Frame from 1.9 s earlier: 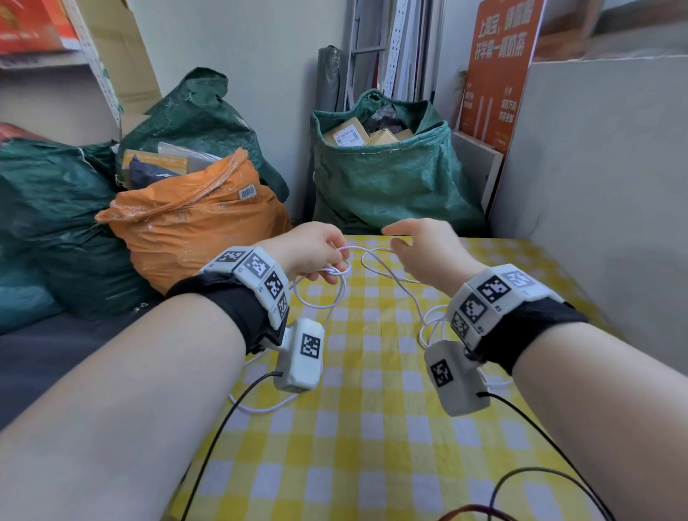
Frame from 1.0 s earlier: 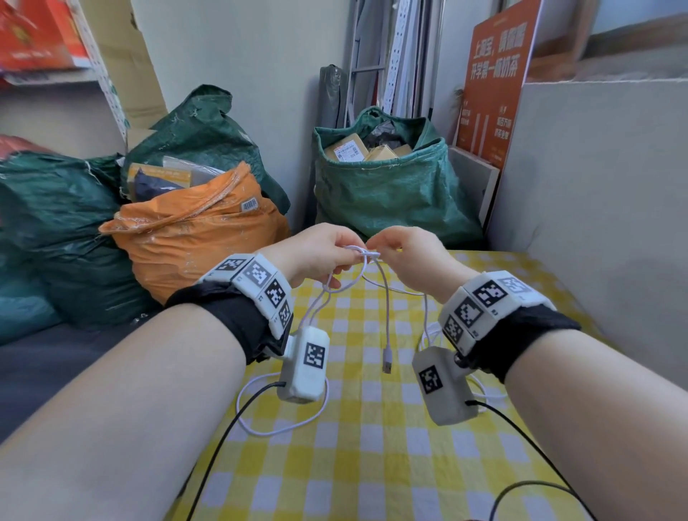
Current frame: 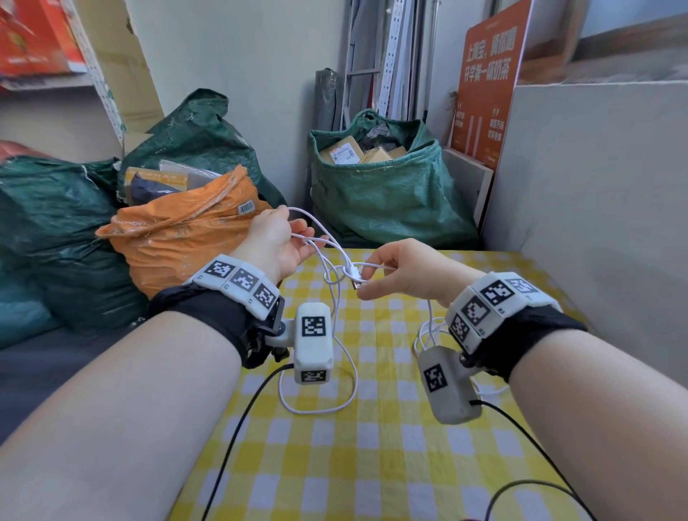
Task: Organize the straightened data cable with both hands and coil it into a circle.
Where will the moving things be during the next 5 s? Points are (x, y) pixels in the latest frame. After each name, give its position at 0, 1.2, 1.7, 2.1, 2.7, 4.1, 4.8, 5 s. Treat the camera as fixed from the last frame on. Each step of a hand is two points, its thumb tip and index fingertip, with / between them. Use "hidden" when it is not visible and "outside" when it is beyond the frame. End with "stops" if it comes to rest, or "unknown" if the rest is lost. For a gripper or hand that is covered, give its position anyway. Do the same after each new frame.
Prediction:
white USB data cable: (339, 271) (347, 291) (358, 295) (337, 260) (347, 258) (362, 260) stops
left hand: (285, 209)/(295, 212) (308, 257)/(289, 274) (356, 274)/(364, 267) (302, 261)/(317, 261) (320, 234)/(328, 240) (344, 255)/(340, 238) (378, 228)/(377, 233) (363, 241)/(373, 233)
right hand: (354, 292)/(365, 283) (357, 258)/(359, 285) (362, 252)/(361, 276) (400, 238)/(387, 256) (405, 247)/(390, 258) (412, 231)/(404, 246) (392, 235)/(390, 249) (398, 224)/(395, 245)

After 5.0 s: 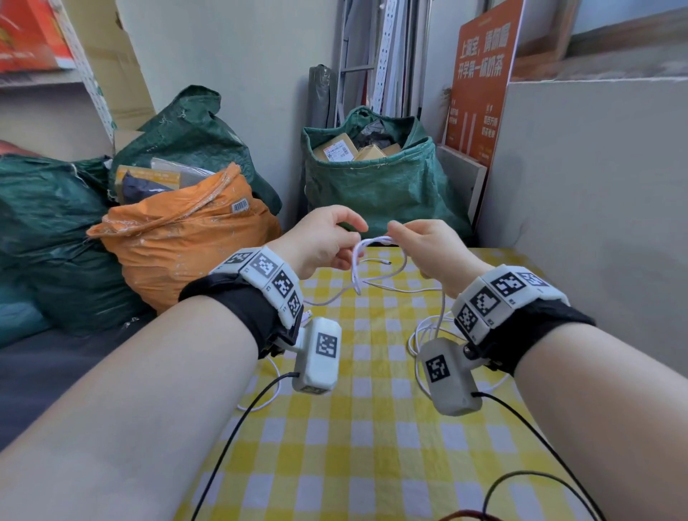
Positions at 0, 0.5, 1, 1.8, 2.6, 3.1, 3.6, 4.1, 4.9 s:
white USB data cable: (360, 258) (357, 269) (353, 257) (381, 267) (367, 265) (352, 245) (359, 251) (345, 271) (365, 278)
left hand: (356, 239)/(366, 231) (377, 244)/(378, 253) (310, 260)/(308, 271) (372, 221)/(359, 237) (343, 265)/(350, 252) (316, 227)/(320, 227) (312, 206)/(339, 242) (333, 217)/(353, 255) (385, 274)/(405, 242)
right hand: (391, 222)/(388, 244) (386, 230)/(391, 244) (410, 220)/(412, 239) (381, 263)/(381, 273) (395, 247)/(408, 237) (404, 248)/(403, 258) (427, 253)/(423, 263) (352, 219)/(359, 234) (403, 221)/(389, 236)

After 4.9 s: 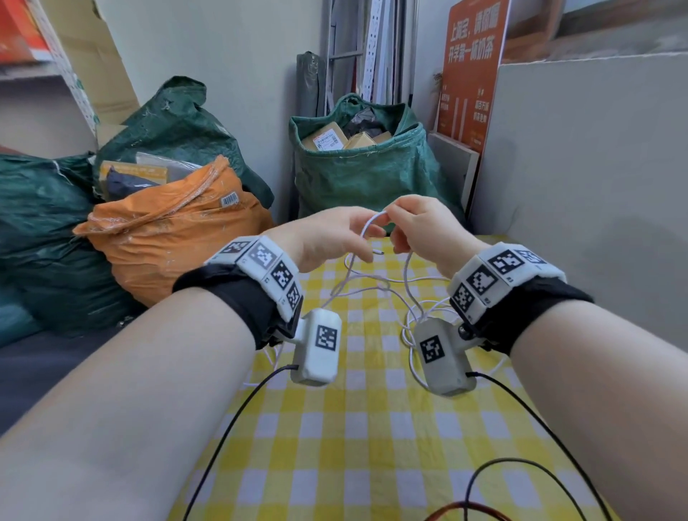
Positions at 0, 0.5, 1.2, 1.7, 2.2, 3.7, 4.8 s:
white USB data cable: (355, 269) (364, 314) (351, 327) (328, 331) (330, 319) (371, 250) (362, 310)
left hand: (375, 264)/(395, 230) (336, 215)/(336, 233) (345, 222)/(360, 231) (309, 238)/(311, 249) (333, 237)/(336, 244) (310, 254)/(308, 264) (332, 229)/(335, 240)
right hand: (392, 209)/(379, 225) (426, 201)/(419, 217) (363, 231)/(363, 195) (433, 212)/(435, 234) (397, 208)/(409, 234) (451, 205)/(438, 214) (375, 230)/(371, 244)

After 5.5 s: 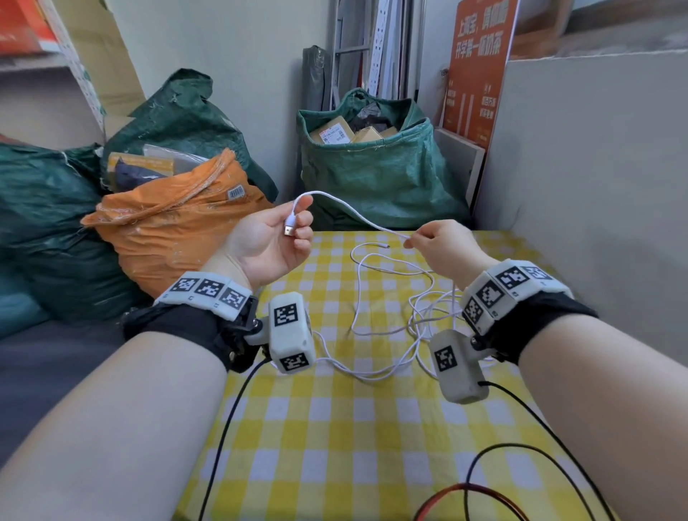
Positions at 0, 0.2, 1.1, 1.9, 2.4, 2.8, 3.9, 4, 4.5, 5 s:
white USB data cable: (360, 306) (359, 304) (365, 305) (369, 309) (374, 303) (369, 285) (328, 224) (326, 224) (332, 290) (343, 266)
left hand: (301, 205)/(311, 202) (310, 213)/(324, 210) (328, 221)/(336, 223) (368, 247)/(381, 261) (372, 248)/(371, 271) (332, 213)/(324, 227) (233, 209)/(232, 216) (224, 209)/(222, 217) (264, 192)/(267, 197) (357, 233)/(364, 251)
right hand: (416, 233)/(404, 246) (401, 253)/(384, 260) (369, 271)/(366, 279) (358, 267)/(367, 252) (381, 254)/(387, 247) (415, 240)/(400, 236) (413, 238)/(408, 246) (422, 238)/(414, 243) (390, 270)/(391, 276) (347, 257)/(361, 249)

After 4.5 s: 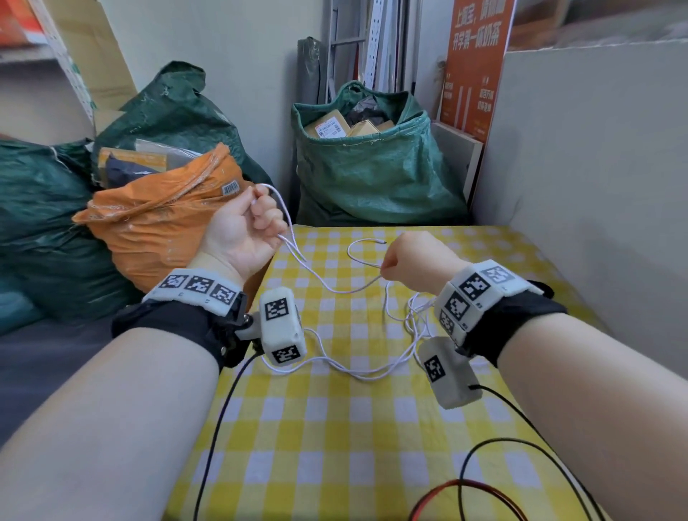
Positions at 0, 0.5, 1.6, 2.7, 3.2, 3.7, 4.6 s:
white USB data cable: (328, 288) (339, 264) (353, 249) (357, 246) (303, 259) (307, 254) (344, 265)
left hand: (258, 187)/(260, 193) (353, 229)/(360, 248) (320, 209)/(315, 227) (322, 210)/(315, 226) (259, 236)/(251, 245) (273, 230)/(272, 233) (344, 244)/(344, 259)
right hand: (387, 266)/(388, 273) (343, 254)/(357, 245) (387, 213)/(379, 231) (405, 213)/(401, 224) (412, 235)/(422, 242) (426, 254)/(413, 257) (354, 243)/(371, 237)

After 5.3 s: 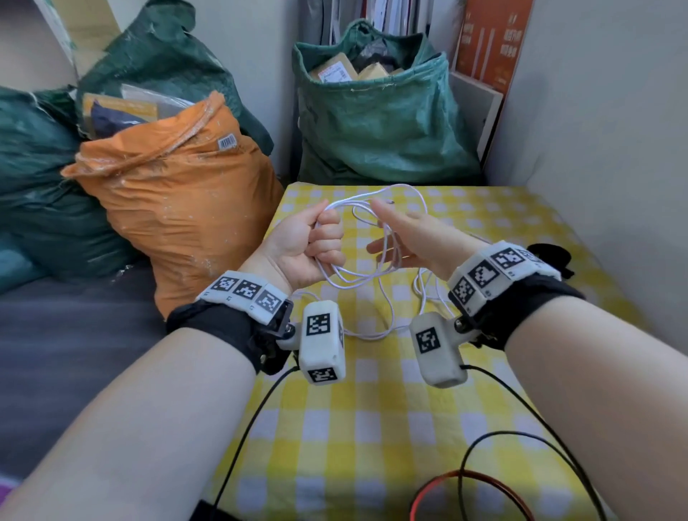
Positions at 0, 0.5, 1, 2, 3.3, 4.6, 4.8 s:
white USB data cable: (363, 238) (350, 279) (349, 288) (338, 231) (343, 223) (340, 217) (340, 217)
left hand: (329, 201)/(324, 219) (315, 245)/(314, 267) (316, 260)/(311, 281) (326, 207)/(319, 218) (322, 191)/(322, 211) (301, 191)/(301, 207) (299, 192)/(300, 206)
right hand: (367, 206)/(369, 230) (381, 283)/(367, 271) (380, 262)/(363, 267) (441, 202)/(435, 201) (389, 209)/(382, 213) (421, 226)/(418, 244) (414, 233)/(410, 252)

